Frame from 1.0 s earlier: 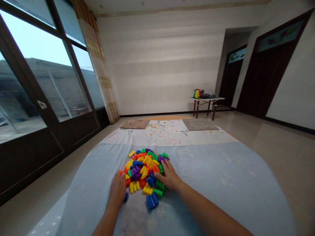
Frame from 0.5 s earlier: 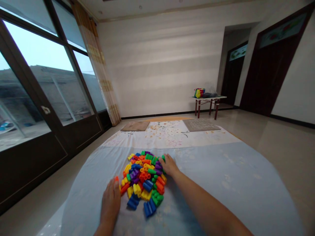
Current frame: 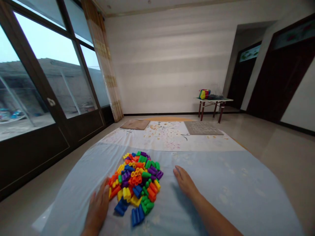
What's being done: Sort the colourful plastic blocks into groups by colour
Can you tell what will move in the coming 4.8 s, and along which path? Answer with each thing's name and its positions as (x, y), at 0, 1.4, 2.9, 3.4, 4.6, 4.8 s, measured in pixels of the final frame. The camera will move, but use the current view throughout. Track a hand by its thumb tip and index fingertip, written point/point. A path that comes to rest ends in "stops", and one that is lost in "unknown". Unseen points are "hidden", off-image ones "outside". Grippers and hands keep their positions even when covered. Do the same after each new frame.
left hand: (107, 192)/(110, 181) (91, 183)/(86, 181) (112, 182)/(116, 176) (110, 182)/(115, 178) (103, 182)/(105, 189) (102, 182)/(104, 189)
right hand: (174, 170)/(174, 166) (175, 177)/(174, 172) (140, 209)/(145, 190) (175, 186)/(173, 186) (176, 187)/(174, 191) (175, 188)/(175, 191)

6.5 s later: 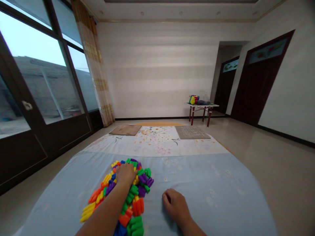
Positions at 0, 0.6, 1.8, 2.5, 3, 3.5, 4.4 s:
left hand: (137, 168)/(133, 171) (132, 170)/(131, 173) (122, 172)/(124, 166) (89, 195)/(92, 189) (94, 187)/(100, 183) (88, 193)/(94, 189) (87, 194)/(92, 191)
right hand: (165, 195)/(165, 201) (165, 195)/(166, 202) (142, 182)/(143, 169) (146, 184)/(146, 181) (157, 188)/(156, 186) (160, 187)/(157, 185) (148, 177)/(149, 171)

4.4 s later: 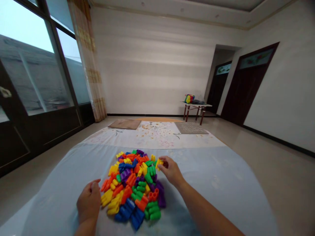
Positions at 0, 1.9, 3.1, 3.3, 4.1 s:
yellow plastic block: (159, 164) (175, 150) stops
right hand: (159, 165)/(158, 160) (176, 152)/(177, 150) (176, 152)/(176, 148) (178, 151)/(177, 146) (175, 152)/(176, 149)

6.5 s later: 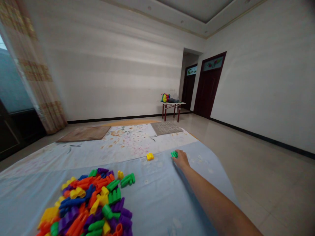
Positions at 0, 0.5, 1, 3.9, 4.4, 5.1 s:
green plastic block: (128, 180) (128, 180) (128, 180) (127, 181) (127, 197) (129, 204)
right hand: (174, 157)/(174, 151) (172, 153)/(173, 147) (160, 171)/(159, 167) (133, 183)/(130, 175) (133, 200)/(129, 194) (126, 220)/(126, 201)

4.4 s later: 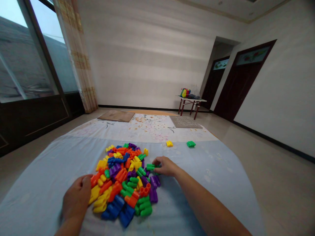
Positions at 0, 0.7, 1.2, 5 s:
purple plastic block: (155, 180) (155, 180) (161, 176) (199, 153)
right hand: (155, 171)/(152, 167) (153, 181)/(152, 170) (158, 181)/(155, 168) (184, 157)/(184, 151)

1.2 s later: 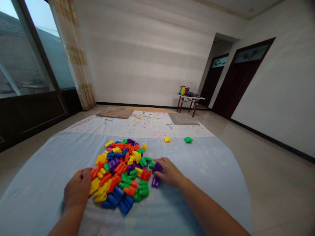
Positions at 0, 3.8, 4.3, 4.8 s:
purple plastic block: (158, 168) (195, 148) (195, 151) (197, 153)
right hand: (156, 174)/(153, 161) (181, 151)/(181, 146) (194, 153)/(195, 150) (182, 152)/(183, 147)

